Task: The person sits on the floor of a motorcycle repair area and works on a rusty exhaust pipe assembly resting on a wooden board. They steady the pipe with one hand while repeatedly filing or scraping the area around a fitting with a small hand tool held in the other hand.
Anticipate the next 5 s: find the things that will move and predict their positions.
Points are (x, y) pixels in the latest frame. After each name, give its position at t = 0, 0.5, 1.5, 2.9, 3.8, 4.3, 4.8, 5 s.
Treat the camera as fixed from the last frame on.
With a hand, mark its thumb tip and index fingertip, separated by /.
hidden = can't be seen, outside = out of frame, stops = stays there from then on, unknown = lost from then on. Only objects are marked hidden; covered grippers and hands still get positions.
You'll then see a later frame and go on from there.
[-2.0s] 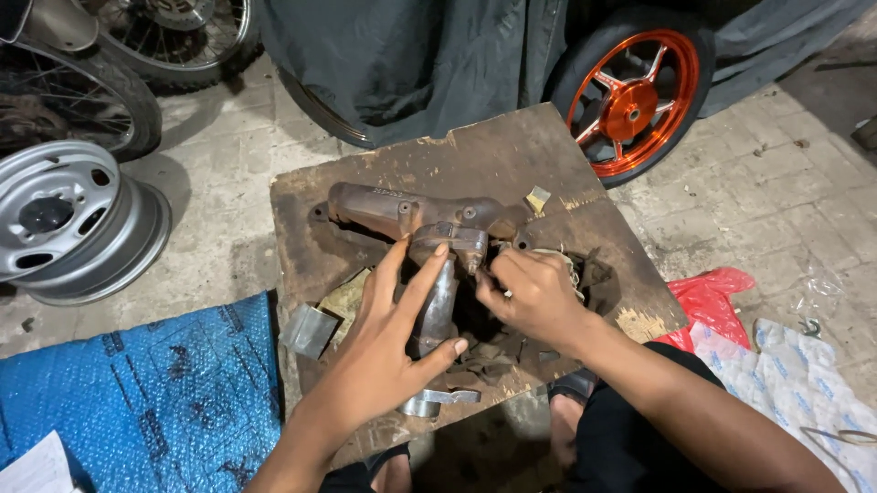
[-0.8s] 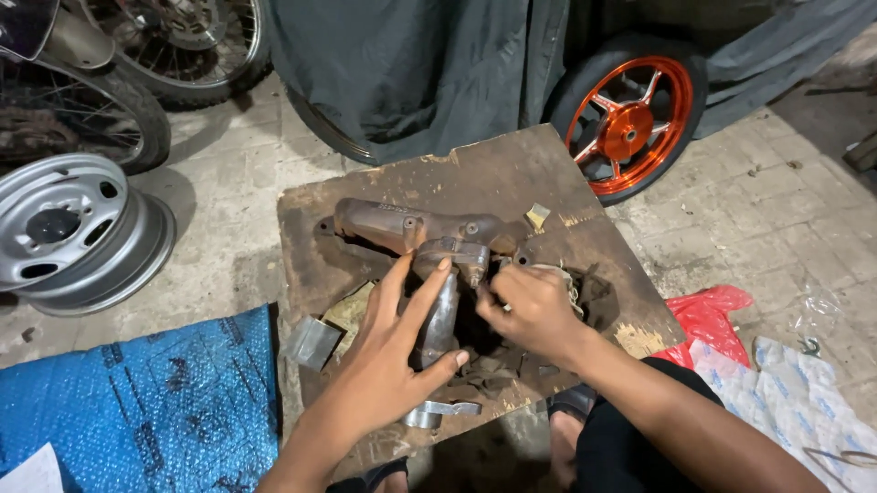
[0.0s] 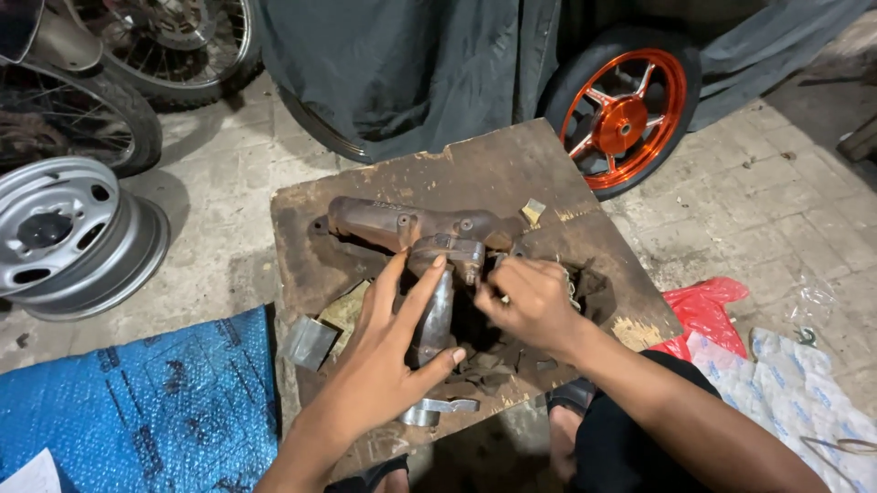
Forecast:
rusty exhaust pipe assembly: (434, 264) (435, 263) (437, 264) (438, 265) (445, 262) (447, 256) stops
small metal hand tool: (496, 296) (489, 297) (497, 294) (500, 291) (505, 285) (503, 278) (507, 283) (503, 286)
left hand: (454, 357)/(443, 263) (454, 357)/(443, 262) (455, 355)/(444, 260) (454, 357)/(444, 261) (476, 317)/(446, 258) (464, 341)/(449, 247) (465, 307)/(453, 243) (464, 309)/(450, 243)

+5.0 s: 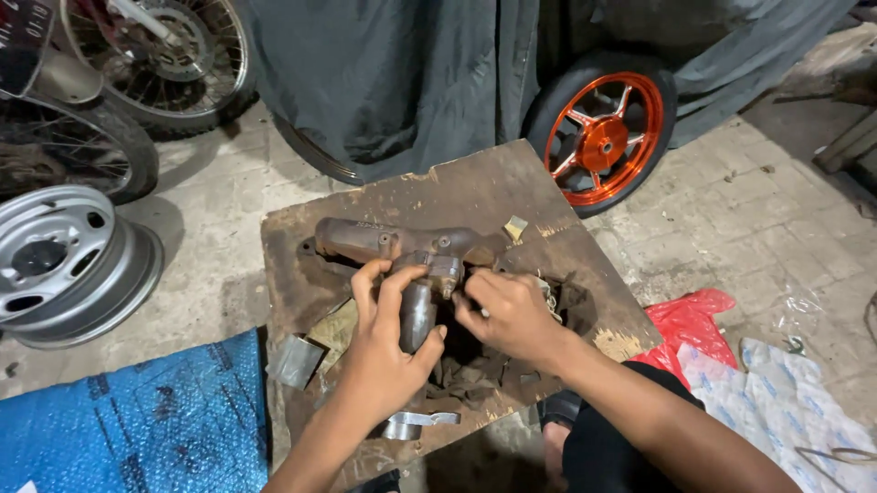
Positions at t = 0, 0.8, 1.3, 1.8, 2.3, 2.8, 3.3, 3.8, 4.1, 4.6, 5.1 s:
left hand: (437, 332)/(420, 268) (434, 351)/(419, 276) stops

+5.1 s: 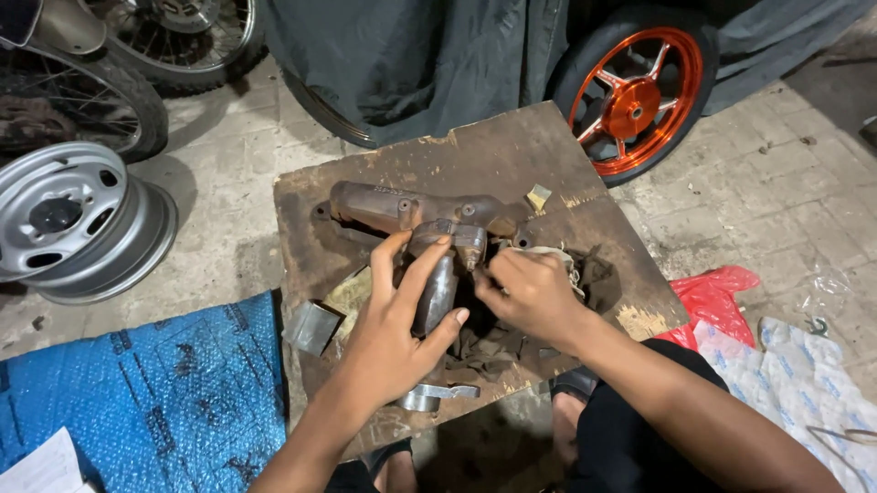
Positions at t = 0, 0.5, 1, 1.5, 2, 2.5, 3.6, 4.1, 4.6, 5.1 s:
small metal hand tool: (495, 283) (505, 277) (493, 281) (501, 280) (498, 281) (492, 285) (496, 276) (500, 274) (504, 271) (514, 268)

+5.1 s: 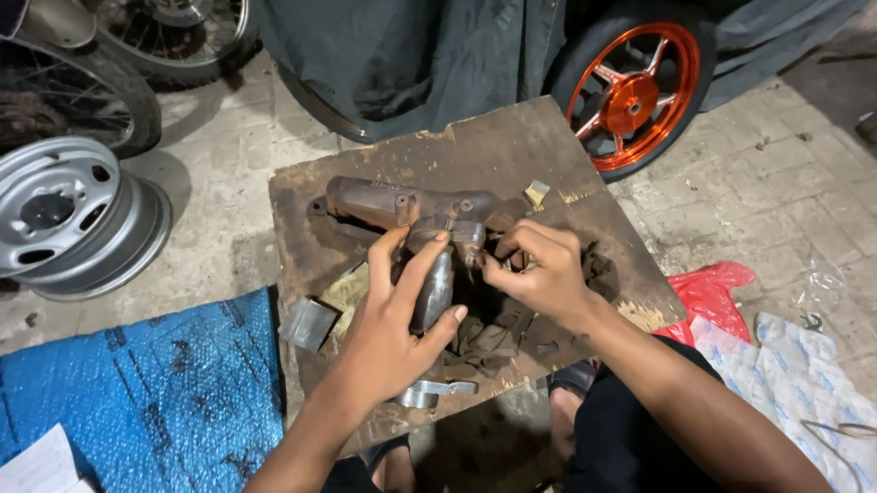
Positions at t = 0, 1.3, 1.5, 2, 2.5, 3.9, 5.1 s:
right hand: (489, 261)/(504, 259) (483, 262)/(506, 264) (481, 262)/(499, 261) (484, 261)/(501, 259) (482, 264)/(503, 262) (480, 263)/(486, 221) (478, 268)/(497, 179)

